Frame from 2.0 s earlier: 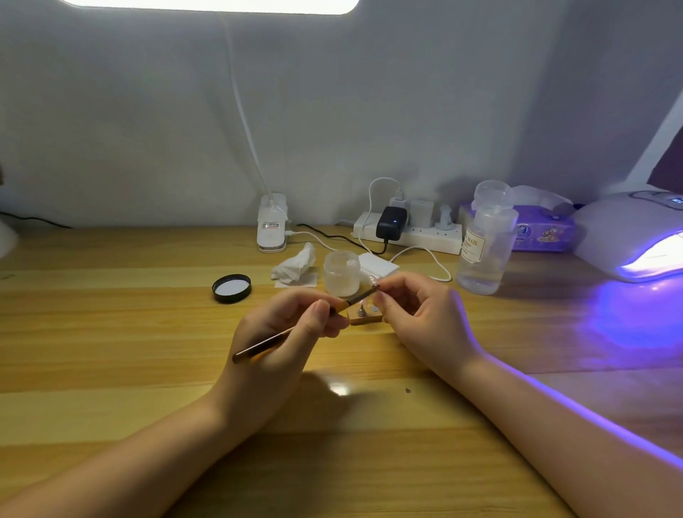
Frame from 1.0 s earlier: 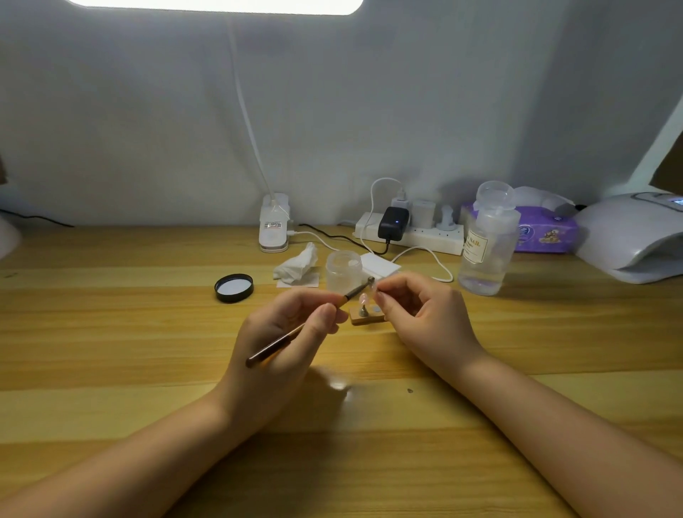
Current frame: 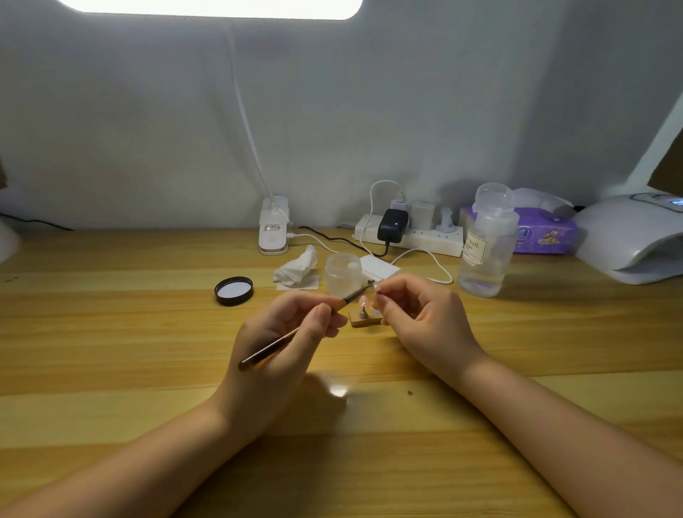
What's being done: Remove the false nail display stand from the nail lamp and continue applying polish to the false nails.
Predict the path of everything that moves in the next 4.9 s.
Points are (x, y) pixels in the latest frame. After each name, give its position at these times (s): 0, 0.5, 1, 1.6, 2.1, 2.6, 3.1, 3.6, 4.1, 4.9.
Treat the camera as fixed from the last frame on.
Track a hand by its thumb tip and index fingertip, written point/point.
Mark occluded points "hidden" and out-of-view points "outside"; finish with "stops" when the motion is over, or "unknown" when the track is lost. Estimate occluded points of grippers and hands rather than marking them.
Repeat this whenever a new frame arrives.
brown nail brush: (305, 325) (304, 323) (306, 337) (307, 339) (305, 344) (301, 330) (301, 326) (296, 312) (303, 321) (298, 328)
left hand: (328, 312)/(339, 303) (321, 308)/(336, 297) (328, 320)/(343, 311) (332, 320)/(347, 307) (328, 322)/(344, 315) (324, 310)/(339, 303) (319, 306)/(339, 304) (308, 298)/(329, 291) (314, 306)/(339, 303) (315, 307)/(338, 305)

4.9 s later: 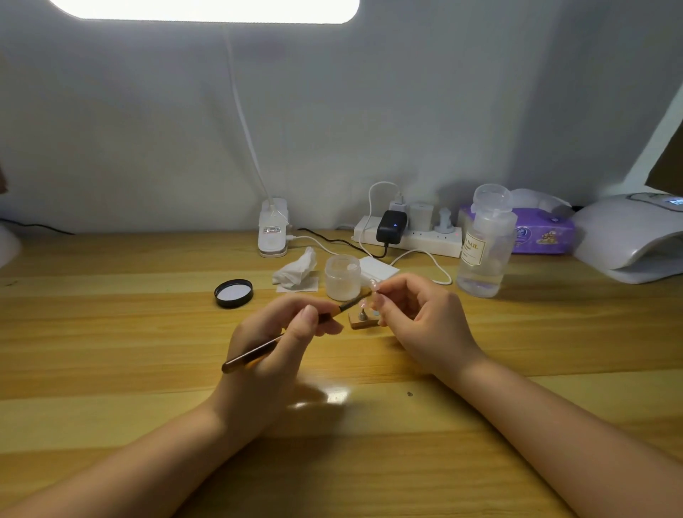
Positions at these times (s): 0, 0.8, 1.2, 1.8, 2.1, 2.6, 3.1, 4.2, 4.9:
brown nail brush: (298, 330) (294, 326) (291, 325) (296, 327) (298, 329) (294, 327) (297, 330) (279, 282) (329, 235)
pink false nail on metal peg: (375, 288) (376, 305) (377, 309) (372, 305) (376, 302) (367, 304) stops
left hand: (315, 309)/(337, 307) (313, 309)/(329, 298) (309, 310)/(324, 300) (316, 311)/(331, 303) (317, 314)/(332, 303) (314, 312)/(329, 304) (318, 312)/(333, 303) (306, 273)/(315, 266) (342, 233)/(339, 248)
right hand: (375, 298)/(372, 292) (368, 304)/(370, 307) (372, 307)/(373, 307) (365, 305)/(367, 303) (367, 302)/(375, 310) (378, 310)/(380, 308) (377, 295)/(380, 305) (379, 298)/(375, 295) (376, 301)/(374, 299)

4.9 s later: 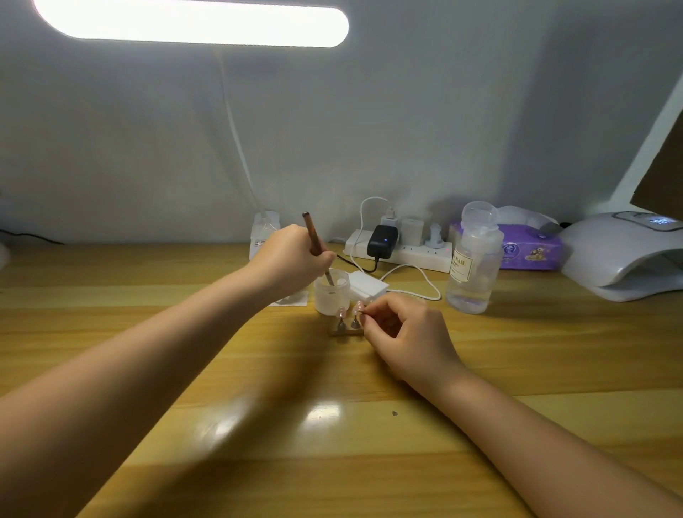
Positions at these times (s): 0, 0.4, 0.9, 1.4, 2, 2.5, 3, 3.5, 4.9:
brown nail brush: (319, 250) (316, 250) (316, 244) (291, 224) (297, 338) (303, 348) (301, 346) (294, 343) (292, 350)
left hand: (332, 249)/(329, 263) (329, 244)/(324, 266) (327, 235)/(321, 260) (304, 215)/(312, 225) (325, 319)/(333, 309) (329, 329)/(343, 323) (325, 326)/(342, 318) (319, 325)/(336, 321) (318, 329)/(336, 328)

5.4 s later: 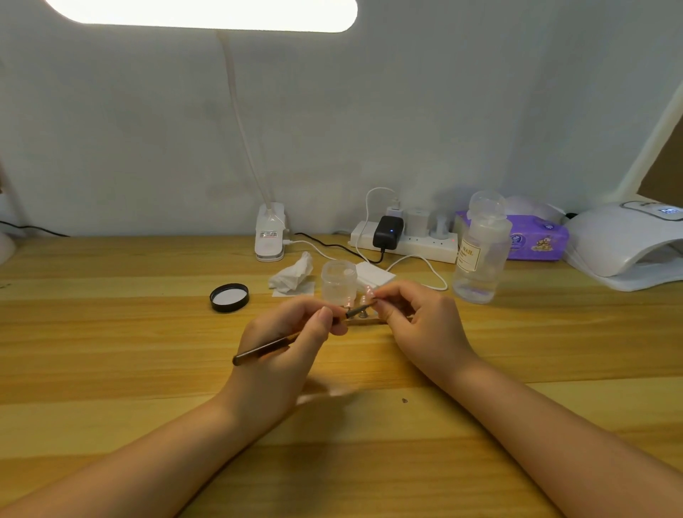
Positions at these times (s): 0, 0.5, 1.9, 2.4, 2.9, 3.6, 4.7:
left hand: (330, 312)/(346, 311) (317, 302)/(333, 298) (328, 314)/(347, 314) (322, 306)/(340, 305) (325, 306)/(341, 303) (328, 309)/(343, 305) (329, 313)/(345, 304)

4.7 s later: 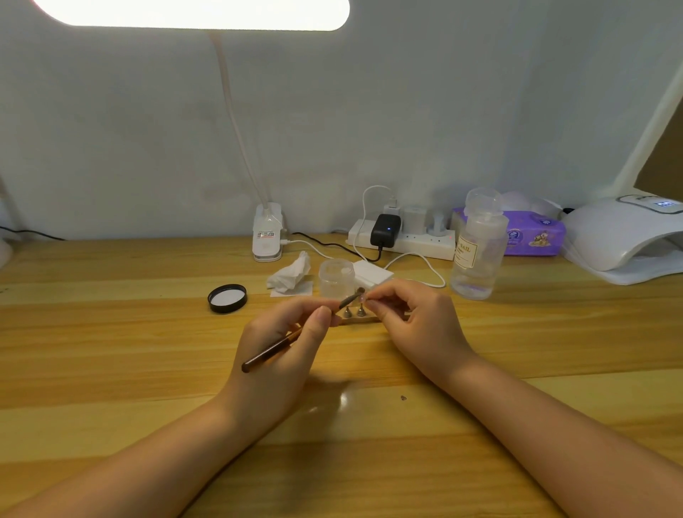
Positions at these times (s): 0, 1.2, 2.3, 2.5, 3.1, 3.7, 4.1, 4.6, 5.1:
left hand: (327, 313)/(342, 303) (329, 318)/(342, 311) (320, 314)/(342, 311) (322, 307)/(336, 297) (333, 315)/(345, 300) (339, 321)/(352, 307) (331, 315)/(347, 299) stops

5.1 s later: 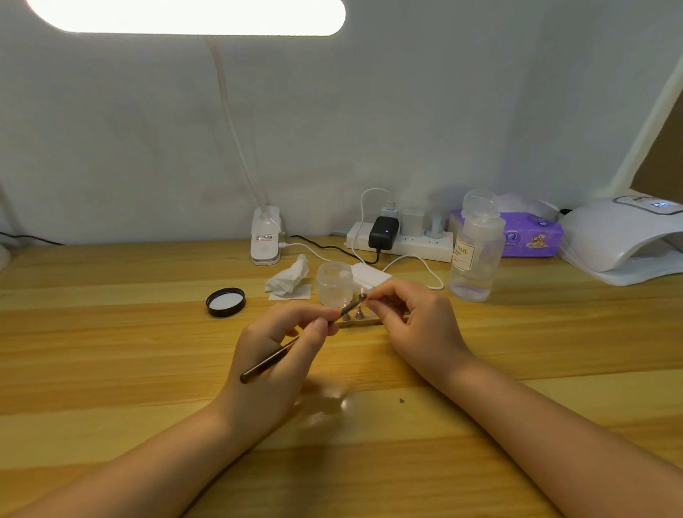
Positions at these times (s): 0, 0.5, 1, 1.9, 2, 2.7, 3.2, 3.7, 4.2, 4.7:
brown nail brush: (303, 337) (295, 343) (295, 338) (298, 332) (299, 333) (299, 334) (300, 335) (300, 333) (277, 237) (323, 244)
pink false nail on metal peg: hidden hidden hidden (386, 302) (386, 302) (386, 302) (386, 302) (381, 302) (377, 296) (373, 295)
left hand: (326, 319)/(342, 309) (316, 323)/(336, 319) (314, 316)/(334, 312) (318, 313)/(331, 302) (319, 313)/(333, 304) (319, 315)/(333, 304) (321, 315)/(335, 304) (324, 314)/(335, 303) (297, 229)/(311, 234) (335, 243)/(336, 258)
right hand: (371, 301)/(365, 295) (372, 300)/(367, 293) (372, 296)/(370, 290) (374, 304)/(376, 312) (371, 305)/(375, 310) (381, 306)/(385, 317) (373, 304)/(374, 310) (377, 308)/(376, 310) (376, 308)/(374, 302) (372, 304)/(370, 296)

